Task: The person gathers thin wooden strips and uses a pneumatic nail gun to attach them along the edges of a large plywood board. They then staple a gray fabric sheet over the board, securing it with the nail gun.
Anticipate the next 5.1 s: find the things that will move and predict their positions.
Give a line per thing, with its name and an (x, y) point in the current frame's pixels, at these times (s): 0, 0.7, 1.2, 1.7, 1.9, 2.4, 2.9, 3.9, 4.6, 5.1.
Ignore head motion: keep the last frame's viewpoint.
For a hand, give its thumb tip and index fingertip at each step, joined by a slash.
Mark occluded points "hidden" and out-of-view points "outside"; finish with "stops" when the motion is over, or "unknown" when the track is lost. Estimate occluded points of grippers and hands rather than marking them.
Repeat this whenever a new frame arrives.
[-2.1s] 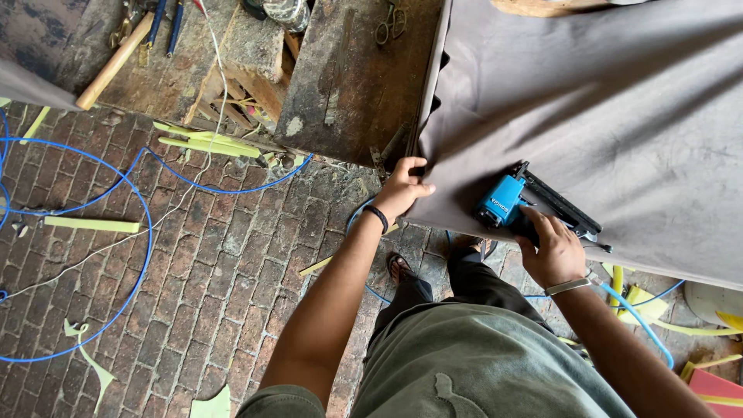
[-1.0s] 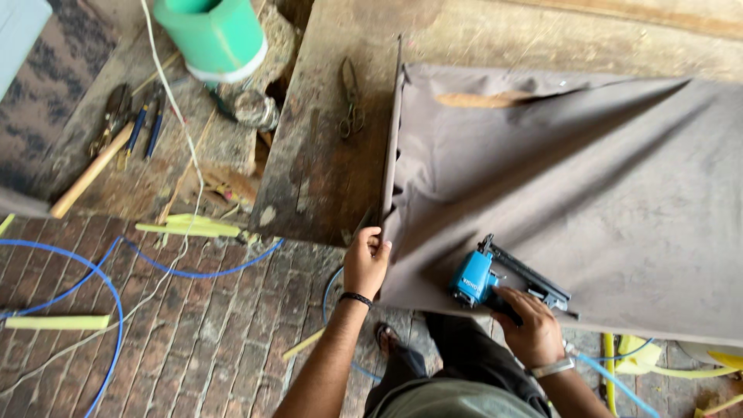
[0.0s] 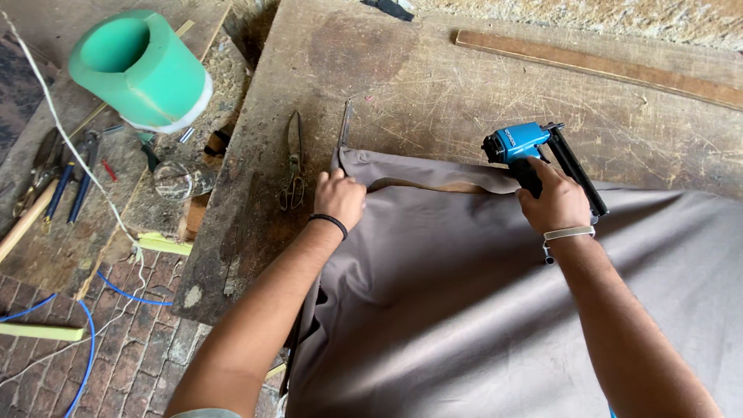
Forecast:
blue pneumatic nail gun: (537, 160) (540, 167) (527, 160) (527, 160) (527, 160) (527, 160) (527, 160) (526, 162) (381, 141) (385, 149)
gray fabric sheet: (517, 302) (473, 293) (444, 272) (444, 275) (449, 269) (447, 255) (446, 254) (486, 288) (475, 263) (478, 261)
left hand: (359, 193)/(356, 195) (345, 132)/(348, 129) (341, 123)/(331, 109) (361, 213)/(351, 203) (368, 174)/(351, 173) (362, 159)/(358, 162) (367, 159)/(354, 142) (364, 162)/(371, 151) (372, 164)/(379, 150) (370, 173)/(376, 147)
right hand: (515, 192)/(530, 156) (525, 176)/(550, 161) (359, 125)/(355, 98) (358, 128)/(364, 106) (357, 124)/(365, 102) (353, 131)/(354, 112) (357, 126)/(367, 110) (524, 187)/(552, 152) (412, 165)/(426, 163) (416, 173)/(431, 170)

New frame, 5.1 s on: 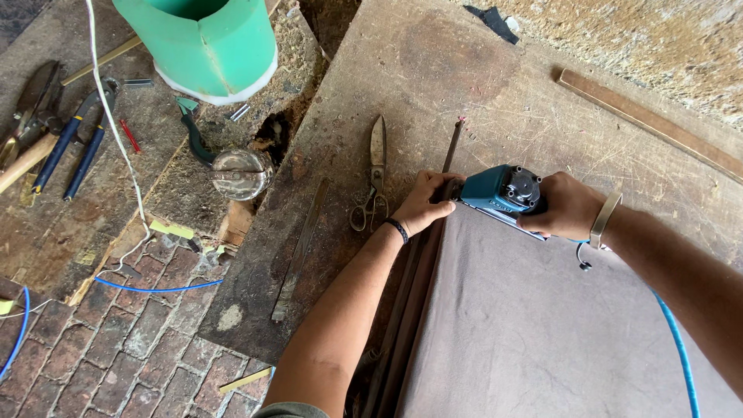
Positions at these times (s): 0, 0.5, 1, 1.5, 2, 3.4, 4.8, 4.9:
blue pneumatic nail gun: (505, 197) (525, 262) (493, 370) outside outside outside outside outside
gray fabric sheet: (569, 331) (569, 336) (535, 322) (533, 340) (548, 367) (530, 353) (512, 396) (512, 396)
left hand: (454, 208)/(461, 180) (438, 219)/(421, 201) (346, 379)/(348, 374) outside/(358, 407) (368, 399)/(360, 383) (356, 403)/(347, 400) (333, 394)/(338, 383) (333, 389)/(338, 378)
right hand: (517, 225)/(532, 224) (518, 284)/(529, 278) (484, 378)/(494, 375) outside outside outside outside outside

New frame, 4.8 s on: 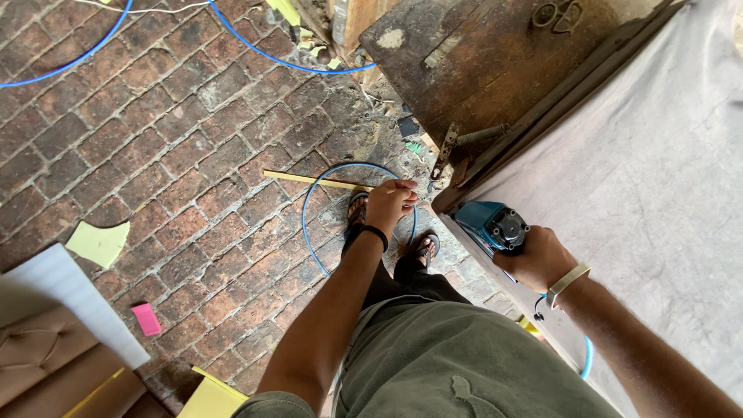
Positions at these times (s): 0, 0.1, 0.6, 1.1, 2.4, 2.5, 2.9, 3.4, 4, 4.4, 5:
blue pneumatic nail gun: (493, 230) (495, 233) (591, 220) (695, 123) (642, 108) (643, 107) (635, 116) (603, 141) (592, 158) (587, 162) (559, 180)
gray fabric sheet: (627, 209) (627, 209) (687, 249) (698, 222) (668, 199) (674, 197) (665, 204) (650, 211) (642, 214) (633, 223) (629, 227)
left hand: (406, 192)/(414, 187) (408, 188)/(416, 182) (510, 199)/(504, 175) (607, 119)/(573, 121) (592, 110)/(563, 125) (583, 133)/(560, 134) (548, 140)/(528, 152) (547, 138)/(530, 150) (492, 163)/(472, 170) (513, 179)/(495, 184) (510, 176)/(497, 182)
right hand: (498, 260)/(505, 258) (498, 261)/(506, 260) (576, 247)/(594, 264) (674, 149)/(690, 167) (636, 133)/(646, 137) (632, 135)/(645, 145) (625, 144)/(627, 143) (598, 168)/(606, 171) (579, 183)/(593, 193) (575, 187)/(586, 195) (558, 206)/(570, 208)

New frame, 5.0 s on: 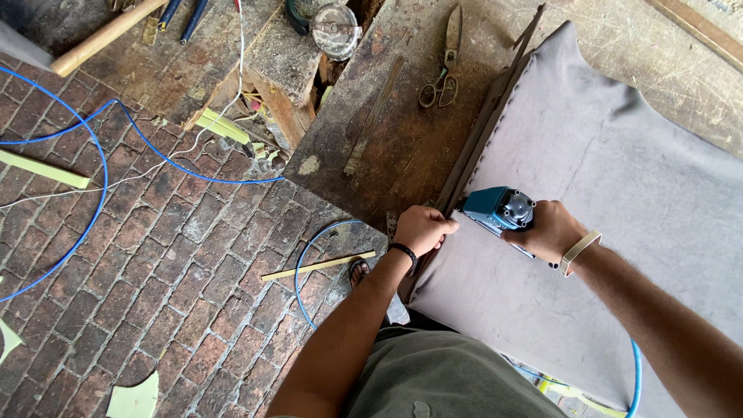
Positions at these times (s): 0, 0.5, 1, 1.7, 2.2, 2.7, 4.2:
blue pneumatic nail gun: (499, 214) (494, 227) (487, 246) (511, 243) (486, 161) (438, 113) (445, 177)
gray fabric sheet: (586, 226) (589, 231) (588, 229) (578, 225) (561, 181) stops
left hand: (456, 225)/(447, 233) (443, 256)/(433, 257) (442, 254)/(434, 253) (423, 269)/(420, 267) (444, 193)/(432, 138) (313, 115)/(310, 112) (252, 25)/(249, 16)
right hand: (506, 238)/(520, 234) (496, 255)/(506, 247) (494, 270)/(501, 261) (498, 255)/(486, 235) (481, 169)/(455, 153) (448, 120)/(427, 102) (449, 190)/(440, 164)

